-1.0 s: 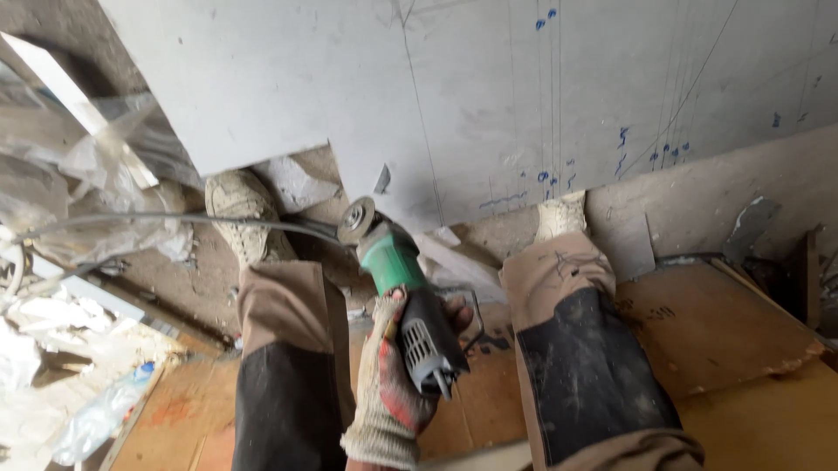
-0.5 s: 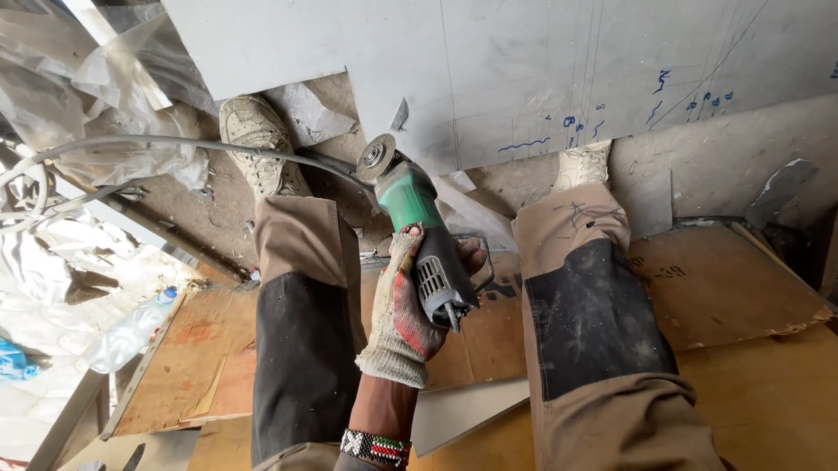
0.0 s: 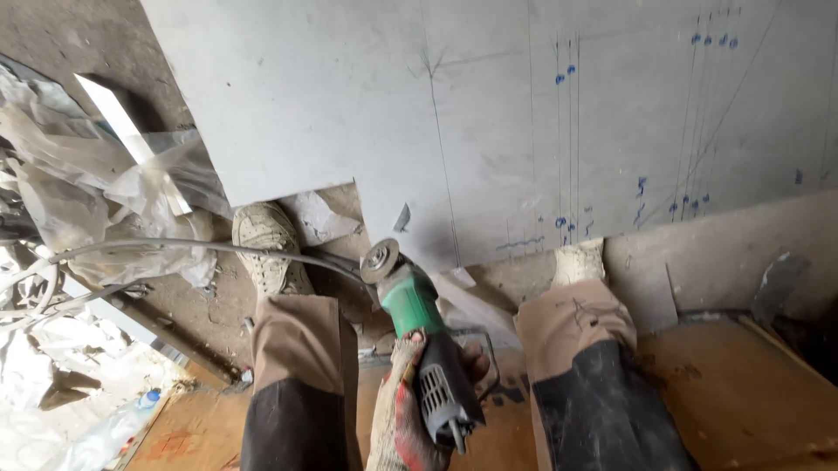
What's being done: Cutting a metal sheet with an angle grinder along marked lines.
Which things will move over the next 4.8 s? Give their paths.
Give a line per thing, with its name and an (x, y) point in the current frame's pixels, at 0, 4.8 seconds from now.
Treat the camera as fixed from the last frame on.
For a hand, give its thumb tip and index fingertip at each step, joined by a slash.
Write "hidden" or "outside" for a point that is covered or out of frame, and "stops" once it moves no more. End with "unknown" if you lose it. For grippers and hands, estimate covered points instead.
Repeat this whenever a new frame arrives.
green angle grinder: (419, 330) (460, 326)
left hand: (413, 327)/(434, 322) outside/(442, 411)
right hand: (819, 182)/(822, 143) (446, 332)/(477, 304)

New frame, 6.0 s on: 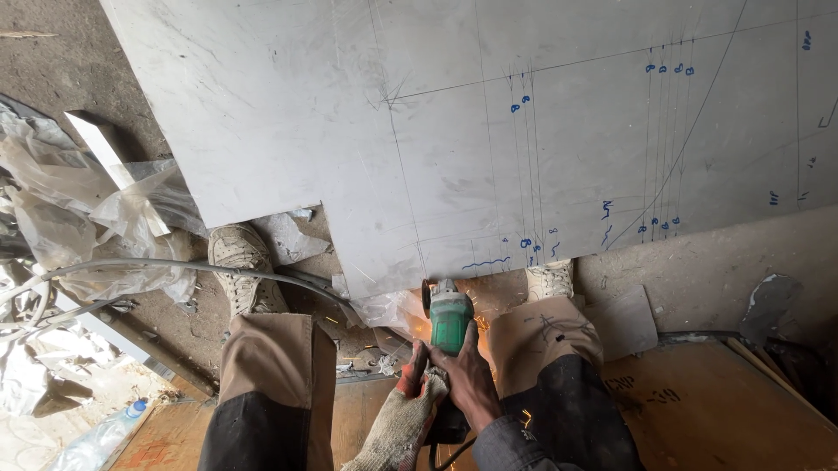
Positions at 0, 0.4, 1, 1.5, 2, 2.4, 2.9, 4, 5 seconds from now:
green angle grinder: (449, 340) (448, 339) (450, 331) (448, 332) (446, 325) (446, 325) (448, 325) (449, 321) (450, 318)
left hand: (432, 384)/(425, 348) (438, 391)/(427, 349) (441, 383)/(439, 359) (437, 367)/(443, 369) (439, 366)/(446, 363) (442, 374)/(443, 371) (443, 372)/(445, 355) (444, 363)/(446, 364) (439, 373)/(432, 341)
right hand: (432, 347)/(470, 318) (431, 346)/(472, 318) (432, 341)/(472, 311) (432, 339)/(474, 312) (428, 336)/(470, 308) (429, 336)/(472, 308) (431, 337)/(474, 307) stops

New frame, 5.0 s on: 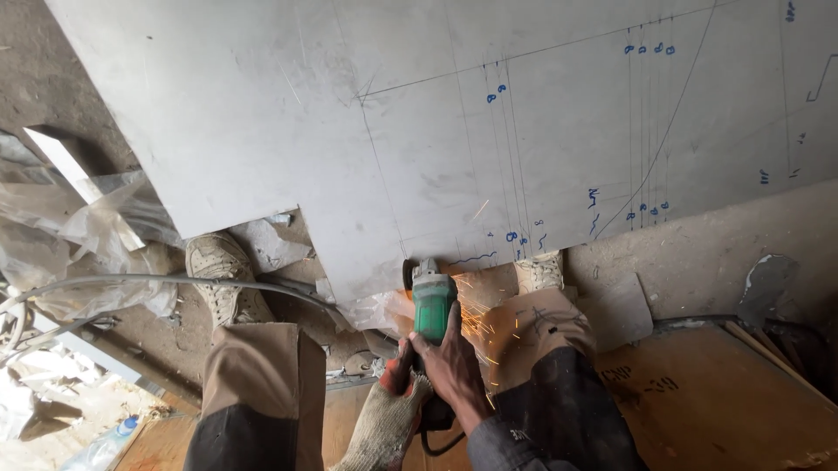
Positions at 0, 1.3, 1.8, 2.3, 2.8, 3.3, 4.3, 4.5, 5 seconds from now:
green angle grinder: (432, 322) (426, 313) (429, 315) (425, 309) stops
left hand: (421, 379)/(414, 347) (425, 365)/(419, 340) (419, 366)/(414, 334) (424, 357)/(420, 334) (421, 360)/(419, 338) (419, 359)/(408, 330) (420, 353)/(412, 327) (417, 355)/(419, 347) (419, 361)/(420, 333)
right hand: (415, 337)/(458, 302) (411, 328)/(456, 290) (410, 327)/(455, 295) (408, 325)/(453, 287) stops

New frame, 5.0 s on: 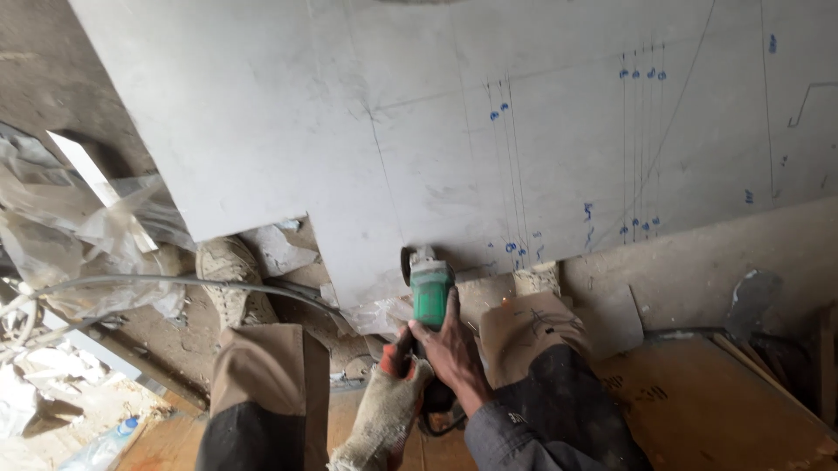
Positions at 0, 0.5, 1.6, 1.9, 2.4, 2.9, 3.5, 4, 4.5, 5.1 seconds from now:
green angle grinder: (429, 309) (417, 316) (423, 303) (423, 304) (425, 297) (422, 297) (422, 291) (421, 291) (417, 285) (415, 286)
left hand: (425, 363)/(427, 336) (422, 352)/(408, 332) (414, 349)/(414, 324) (423, 345)/(426, 331) (430, 340)/(427, 318) (423, 341)/(421, 318) (421, 335)/(423, 318) (419, 335)/(419, 311) (416, 334)/(415, 309) (409, 336)/(410, 314)
right hand: (414, 325)/(456, 288) (401, 334)/(444, 294) (404, 319)/(448, 283) (406, 318)/(448, 282) (408, 312)/(449, 278) (405, 311)/(447, 277) (401, 307)/(445, 274) (402, 307)/(446, 271) (397, 301)/(442, 264) (396, 300)/(442, 266)

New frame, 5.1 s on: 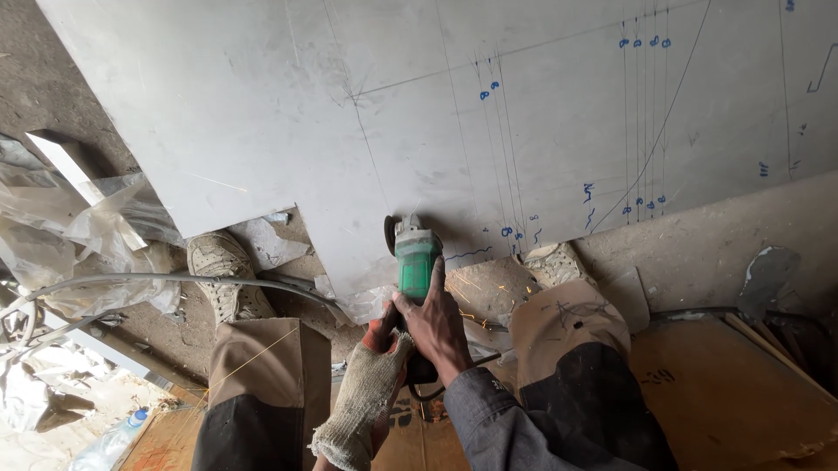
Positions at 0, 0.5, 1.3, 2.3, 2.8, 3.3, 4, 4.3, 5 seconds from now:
green angle grinder: (414, 281) (412, 280) (417, 273) (413, 270) (414, 267) (409, 256) (411, 258) (415, 256) (409, 252)
left hand: (409, 335)/(409, 311) (407, 333)/(410, 323) (409, 327)/(413, 315) (400, 326)/(405, 317) (403, 322)/(408, 308) (401, 316)/(404, 302) stops
right hand: (395, 296)/(442, 259) (397, 293)/(443, 257) (400, 288)/(444, 250) (395, 283)/(442, 247) (394, 280)/(442, 243) (390, 272)/(438, 234) (391, 273)/(439, 235) (394, 269)/(441, 234) (389, 264)/(437, 229)

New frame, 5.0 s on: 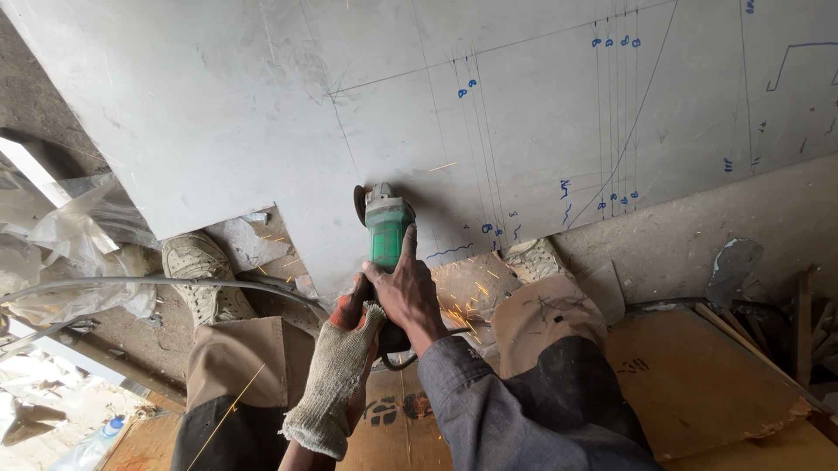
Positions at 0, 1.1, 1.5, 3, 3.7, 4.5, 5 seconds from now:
green angle grinder: (386, 250) (380, 244) (381, 242) (383, 230) (380, 225) (376, 219) (372, 211)
left hand: (376, 310)/(379, 296) (369, 302)/(374, 292) (369, 301)/(377, 296) (372, 291)/(376, 288) (368, 290)/(375, 281) (363, 287)/(366, 274) (360, 284)/(369, 275)
right hand: (367, 264)/(415, 227) (362, 259)/(410, 220) (363, 257)/(411, 219) (364, 244)/(414, 206) (361, 240)/(411, 202) (357, 233)/(409, 194) (353, 226)/(402, 185)

